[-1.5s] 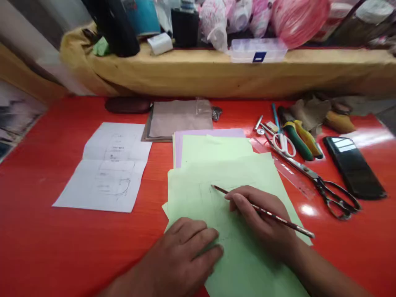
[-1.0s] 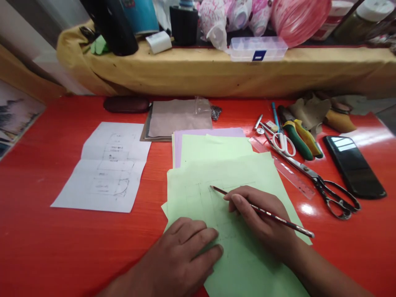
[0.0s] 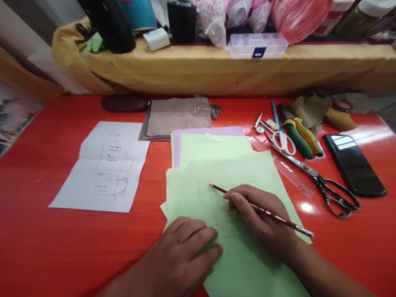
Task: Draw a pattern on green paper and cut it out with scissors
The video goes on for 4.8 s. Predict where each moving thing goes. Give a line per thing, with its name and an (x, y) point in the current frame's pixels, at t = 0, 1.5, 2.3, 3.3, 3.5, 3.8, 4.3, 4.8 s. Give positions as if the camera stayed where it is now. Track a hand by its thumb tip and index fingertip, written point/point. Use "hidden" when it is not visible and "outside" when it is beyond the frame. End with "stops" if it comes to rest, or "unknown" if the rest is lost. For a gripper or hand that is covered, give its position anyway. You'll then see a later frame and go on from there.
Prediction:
red and black pencil: (262, 210) (263, 209) (264, 209) (265, 209) (264, 209) (265, 209) (271, 205) (274, 206)
left hand: (214, 258)/(220, 249) (214, 257)/(222, 249) (215, 257)/(222, 249) (212, 256)/(220, 250) (213, 255)/(221, 249) (213, 258)/(221, 252) (196, 239)/(210, 229) (183, 192)/(179, 169)
right hand: (232, 194)/(227, 205) (234, 193)/(227, 202) (235, 191)/(227, 200) (236, 190)/(228, 200) (235, 191)/(226, 199) (236, 190)/(228, 199) (242, 188)/(232, 197) (248, 189)/(237, 199)

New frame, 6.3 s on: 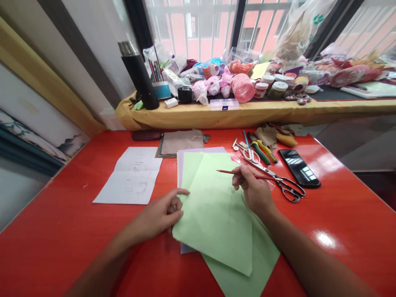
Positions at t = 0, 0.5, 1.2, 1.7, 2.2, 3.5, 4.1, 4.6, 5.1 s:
red and black pencil: (247, 175) (247, 175) (258, 170) (253, 172) (244, 179) (245, 199) (243, 197) (250, 192) (244, 195)
green paper sheet with pencil pattern: (218, 206) (235, 228) (235, 219) (215, 182) (202, 176) (200, 180) (200, 177) (203, 189) (211, 196)
left hand: (186, 212)/(191, 196) (187, 200)/(190, 194) (211, 188)/(204, 179) (186, 169)/(181, 170) (178, 186)/(172, 171) (176, 189)/(175, 182) (172, 184)/(169, 174) (166, 179)/(171, 165) (195, 153)/(203, 155)
right hand: (241, 164)/(233, 173) (241, 164)/(233, 172) (251, 159)/(243, 168) (247, 161)/(239, 170) (233, 168)/(227, 179) (229, 189)/(222, 195) (227, 189)/(219, 196) (236, 183)/(229, 192) (231, 185)/(225, 197)

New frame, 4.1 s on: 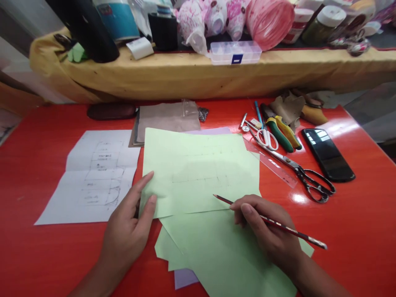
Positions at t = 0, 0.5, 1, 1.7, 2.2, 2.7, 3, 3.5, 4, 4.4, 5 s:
red and black pencil: (270, 221) (286, 218) (274, 220) (272, 219) (252, 230) (247, 229) (244, 228) stops
green paper sheet with pencil pattern: (197, 172) (203, 191) (213, 199) (214, 201) (216, 195) stops
left hand: (155, 193)/(151, 174) (143, 188)/(152, 163) (188, 140)/(199, 142) (209, 138)/(218, 141) (205, 138)/(216, 137) stops
right hand: (241, 204)/(229, 211) (260, 198)/(247, 211) (251, 202)/(239, 215) (248, 203)/(236, 215) (225, 210)/(214, 218) (220, 212)/(212, 221) (218, 213)/(209, 220) stops

